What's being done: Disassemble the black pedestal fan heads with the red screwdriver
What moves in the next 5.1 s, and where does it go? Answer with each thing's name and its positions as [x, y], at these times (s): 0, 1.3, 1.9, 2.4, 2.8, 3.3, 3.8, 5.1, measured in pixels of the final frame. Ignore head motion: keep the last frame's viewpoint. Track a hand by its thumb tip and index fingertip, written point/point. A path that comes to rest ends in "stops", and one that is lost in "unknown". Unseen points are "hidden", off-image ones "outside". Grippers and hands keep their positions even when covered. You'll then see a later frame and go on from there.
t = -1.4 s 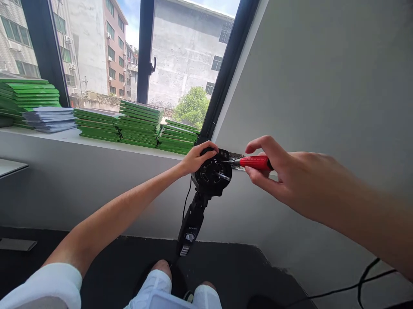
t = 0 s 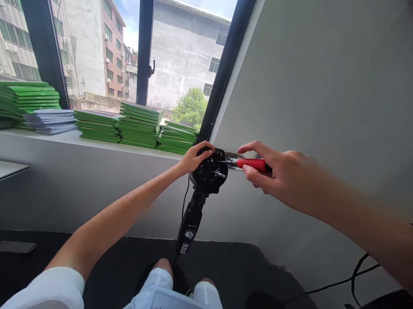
right hand: [241, 163]/[240, 158] [243, 159]/[247, 156] [242, 159]/[252, 160] [242, 157]/[257, 159] [245, 151]/[260, 161] [241, 167]/[246, 156] [248, 154]/[268, 169] [244, 159]/[256, 162]

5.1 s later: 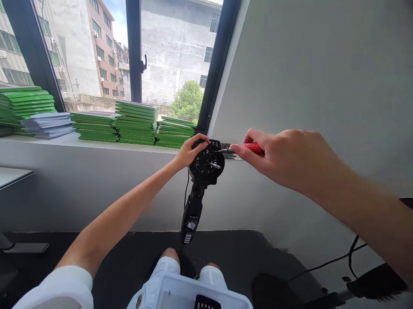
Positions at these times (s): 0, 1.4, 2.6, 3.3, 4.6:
red screwdriver: [247, 149] [239, 146] [307, 295] [311, 208] [266, 186]
black pedestal fan with bare motor head: [207, 162] [206, 162] [203, 163] [216, 168] [216, 171]
left hand: [208, 142]/[208, 143] [207, 142]/[208, 143] [196, 162]/[197, 143] [220, 147]/[219, 143] [216, 148]/[223, 152]
right hand: [238, 146]/[250, 148] [232, 147]/[249, 147] [304, 282]/[310, 289] [313, 216]/[322, 209] [264, 191]/[262, 193]

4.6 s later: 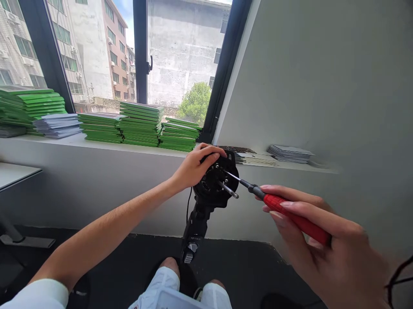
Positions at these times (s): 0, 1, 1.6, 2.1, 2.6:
red screwdriver: [276, 203] hidden [274, 193] [248, 298] outside
black pedestal fan with bare motor head: [217, 179] [215, 178] [216, 179] [205, 172] [205, 172]
left hand: [217, 153]/[225, 157] [215, 153]/[224, 157] [217, 154]/[225, 154] outside/[197, 305] outside

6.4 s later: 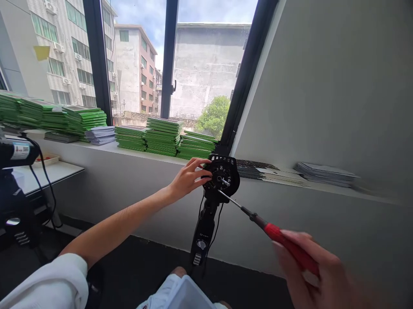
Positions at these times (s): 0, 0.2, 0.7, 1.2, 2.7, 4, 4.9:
red screwdriver: [274, 232] [247, 200] [237, 193] [225, 179] [229, 164] [225, 172] [226, 170]
left hand: [210, 178]/[212, 176] [211, 178]/[212, 176] [212, 176]/[213, 175] [209, 172]/[211, 171] [209, 169]/[208, 152] stops
right hand: [277, 246]/[277, 231] [248, 206]/[248, 199] [238, 199]/[238, 191] [223, 181]/[234, 175] [223, 164]/[242, 168] [221, 173]/[230, 166] [221, 171]/[229, 165]

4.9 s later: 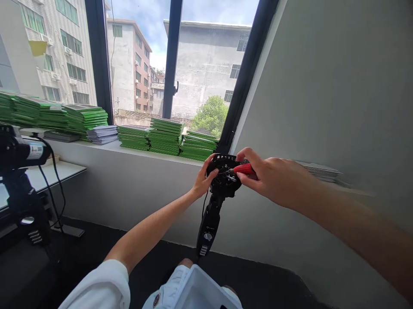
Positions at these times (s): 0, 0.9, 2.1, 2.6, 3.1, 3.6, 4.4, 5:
red screwdriver: [239, 169] [235, 169] [240, 167] [234, 174] [231, 175] [239, 170] [243, 171] [231, 173]
left hand: [217, 169]/[214, 154] [215, 172]/[214, 155] [214, 174]/[213, 160] [218, 183]/[219, 175] [218, 180]/[218, 172] stops
right hand: [236, 170]/[240, 164] [232, 169]/[238, 162] [235, 164]/[247, 168] [232, 175]/[238, 168] [227, 177]/[235, 173] [230, 168]/[243, 170] [233, 166]/[252, 173] [230, 173]/[235, 168]

